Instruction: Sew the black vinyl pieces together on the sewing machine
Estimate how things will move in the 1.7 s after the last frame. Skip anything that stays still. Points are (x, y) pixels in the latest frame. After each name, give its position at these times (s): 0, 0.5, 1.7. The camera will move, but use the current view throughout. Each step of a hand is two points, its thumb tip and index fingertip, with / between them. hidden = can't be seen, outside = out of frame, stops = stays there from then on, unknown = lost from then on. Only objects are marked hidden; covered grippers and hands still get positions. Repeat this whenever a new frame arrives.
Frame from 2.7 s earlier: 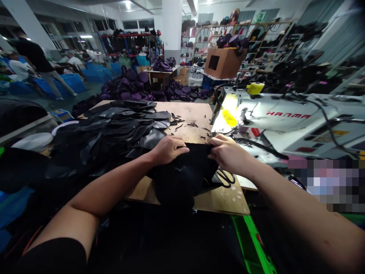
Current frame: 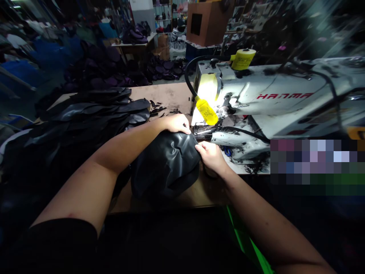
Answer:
black vinyl cap-shaped assembly: (167, 164) (170, 155) (170, 144)
left hand: (189, 133)/(187, 134) (193, 125)/(193, 125) (185, 147)/(185, 146)

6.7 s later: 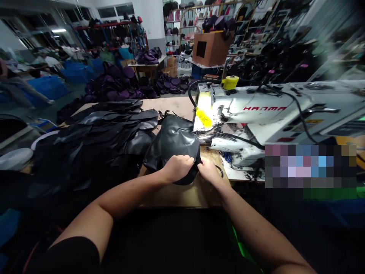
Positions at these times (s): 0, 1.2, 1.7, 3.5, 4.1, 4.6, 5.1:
black vinyl cap-shaped assembly: (173, 143) (173, 134) (172, 139) (173, 148) (180, 156) (179, 144) (172, 136)
left hand: (191, 163)/(188, 164) (196, 145)/(195, 146) (195, 144)/(193, 145) (191, 157)/(192, 156) (178, 150)/(175, 150) (186, 186)/(188, 187) (198, 158)/(200, 159)
right hand: (199, 164)/(195, 165) (199, 152)/(195, 151) (197, 151)/(192, 148) (194, 146)/(197, 152) (192, 156)/(185, 156) unknown

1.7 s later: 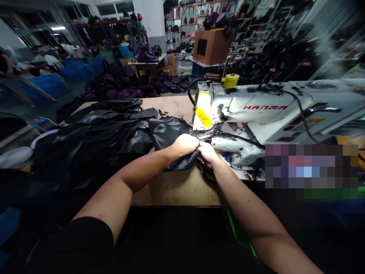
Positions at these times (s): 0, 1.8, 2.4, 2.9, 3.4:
black vinyl cap-shaped assembly: (172, 139) (173, 147) (180, 155) (179, 143) (172, 135)
left hand: (195, 143)/(193, 145) (191, 156)/(192, 155) (178, 149)/(175, 149) (185, 185)/(188, 186) (198, 157)/(200, 159)
right hand: (197, 151)/(192, 147) (194, 146)/(197, 151) (192, 156)/(185, 155) unknown

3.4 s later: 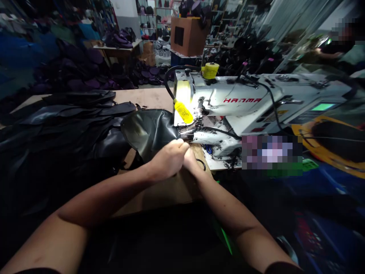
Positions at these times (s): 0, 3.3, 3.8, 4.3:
black vinyl cap-shaped assembly: (151, 134) (155, 142) (157, 134) (157, 130)
left hand: (180, 156)/(183, 157) (179, 147)/(178, 142) (181, 147)/(180, 148) (176, 147)/(175, 149)

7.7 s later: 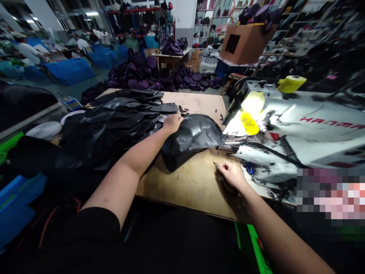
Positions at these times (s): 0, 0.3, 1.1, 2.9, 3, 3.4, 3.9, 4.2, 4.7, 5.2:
black vinyl cap-shaped assembly: (191, 138) (191, 136) (182, 137) hidden (108, 241) (108, 241) hidden hidden hidden hidden
black-handled scissors: hidden (223, 175) (223, 164) (222, 177) stops
black vinyl band with red piping: hidden hidden hidden (67, 225) (67, 225) (65, 219) outside (142, 185) (184, 166) (181, 181)
left hand: (183, 118)/(181, 122) (182, 119)/(179, 122) (170, 122)/(167, 126) unknown

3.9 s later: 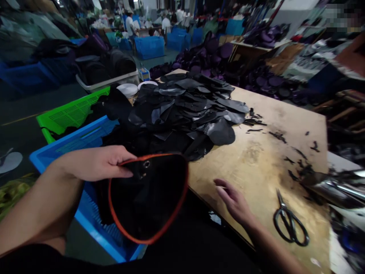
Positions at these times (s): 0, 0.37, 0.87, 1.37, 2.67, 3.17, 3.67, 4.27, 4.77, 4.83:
black vinyl band with red piping: (148, 196) (258, 183) (305, 188) (271, 198) (335, 251) (302, 230) (279, 216) (283, 222) (286, 228) (281, 229)
flat black vinyl panel: hidden hidden hidden hidden hidden hidden hidden outside (293, 235) (302, 208)
left hand: (131, 172)/(134, 168) (205, 146)/(208, 143) (235, 196)/(253, 198) (238, 169)/(242, 159) unknown
right hand: (216, 188)/(214, 183) (275, 182)/(245, 182) (314, 184)/(284, 177) (250, 193)/(257, 178) (299, 214)/(288, 200) outside outside outside (294, 211)/(288, 218) (270, 192)/(267, 200)

